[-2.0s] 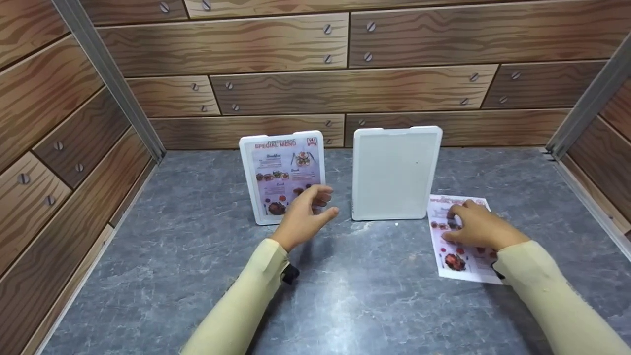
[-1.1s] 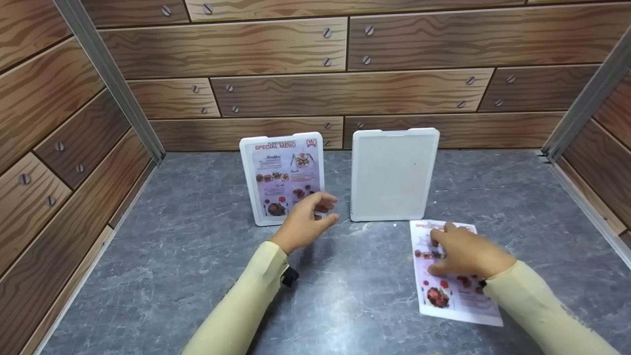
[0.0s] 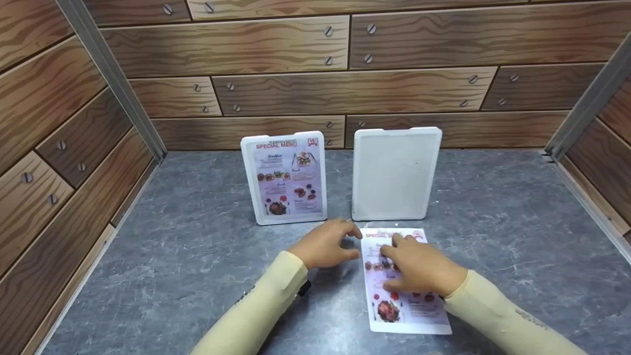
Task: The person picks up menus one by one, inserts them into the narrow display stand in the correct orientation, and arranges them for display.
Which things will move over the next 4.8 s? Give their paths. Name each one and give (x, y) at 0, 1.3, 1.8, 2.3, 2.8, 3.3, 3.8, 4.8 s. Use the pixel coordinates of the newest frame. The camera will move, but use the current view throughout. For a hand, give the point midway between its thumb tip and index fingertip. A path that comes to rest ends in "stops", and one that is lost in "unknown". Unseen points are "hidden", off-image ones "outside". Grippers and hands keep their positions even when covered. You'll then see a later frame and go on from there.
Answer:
printed paper menu sheet: (404, 279) (372, 283) (378, 305) (378, 302) (368, 291) (363, 267) (367, 242) (363, 216)
left hand: (369, 249) (351, 250) (356, 253) (354, 264) (351, 248) (350, 227) (344, 207) (343, 205)
right hand: (389, 273) (380, 245) (388, 242) (388, 245) (392, 242) (393, 227) (393, 219) (397, 211)

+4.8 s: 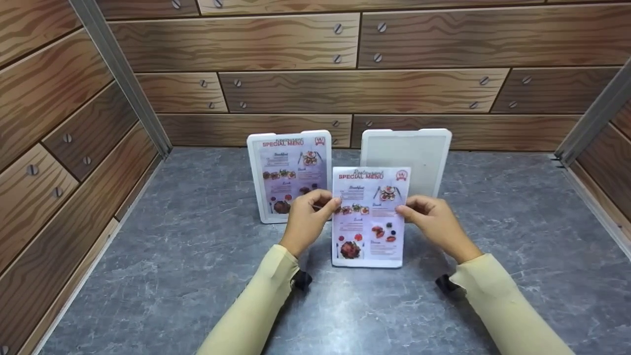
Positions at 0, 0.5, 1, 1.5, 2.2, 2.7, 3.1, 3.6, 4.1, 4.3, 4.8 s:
printed paper menu sheet: (369, 217) (370, 212) (376, 206) (375, 196) (395, 180) (411, 171) (415, 171) (419, 170) (427, 158) (432, 151) (437, 128)
white menu display stand: (403, 175) (403, 175) (403, 175) (403, 175) (403, 175) (403, 175) (401, 176) (399, 177) (391, 180) stops
left hand: (349, 205) (352, 209) (356, 220) (357, 212) (358, 190) (367, 188) (372, 191) (367, 195) (360, 197) stops
right hand: (403, 213) (406, 209) (411, 204) (409, 203) (426, 184) (440, 176) (443, 177) (446, 175) (453, 166) (458, 159) (464, 137)

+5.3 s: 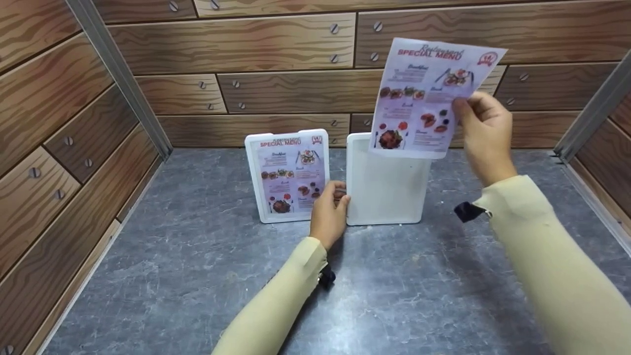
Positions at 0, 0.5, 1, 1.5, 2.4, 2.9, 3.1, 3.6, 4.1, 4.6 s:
printed paper menu sheet: (432, 99) (424, 73) (418, 71) (413, 76) (412, 75) (412, 73) (414, 75) (413, 80) (415, 82) (422, 75)
right hand: (455, 105) (452, 78) (447, 76) (442, 79) (439, 78) (442, 82) (443, 82) (442, 87) (442, 90) (447, 88)

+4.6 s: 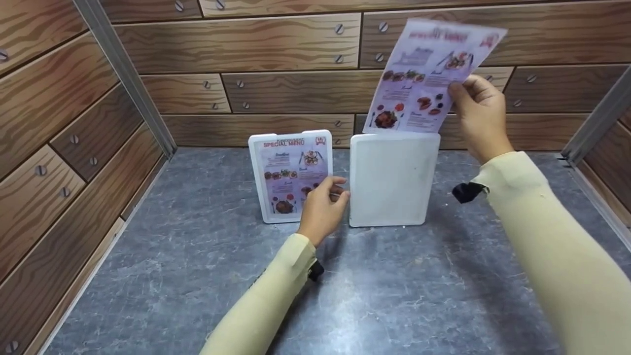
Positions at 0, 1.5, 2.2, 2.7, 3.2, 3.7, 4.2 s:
printed paper menu sheet: (426, 78) (408, 102) (401, 112) (397, 121) (398, 126) (396, 133) (400, 139)
left hand: (357, 191) (363, 142) (363, 142) (364, 140) (367, 140) (369, 143) (371, 145)
right hand: (451, 92) (433, 108) (429, 117) (427, 124) (432, 124) (432, 129) (442, 123)

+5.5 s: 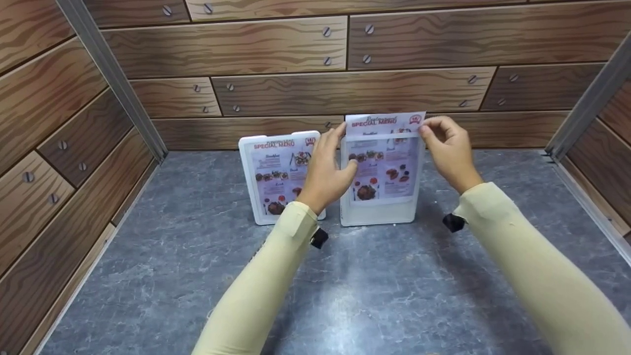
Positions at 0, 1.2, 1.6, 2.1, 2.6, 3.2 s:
printed paper menu sheet: (383, 159) (381, 178) (381, 179) (381, 178) (384, 176) (387, 175)
left hand: (359, 147) (359, 154) (349, 195) (353, 211) (359, 210) (357, 207)
right hand: (426, 133) (430, 139) (431, 169) (430, 176) (431, 175) (437, 176)

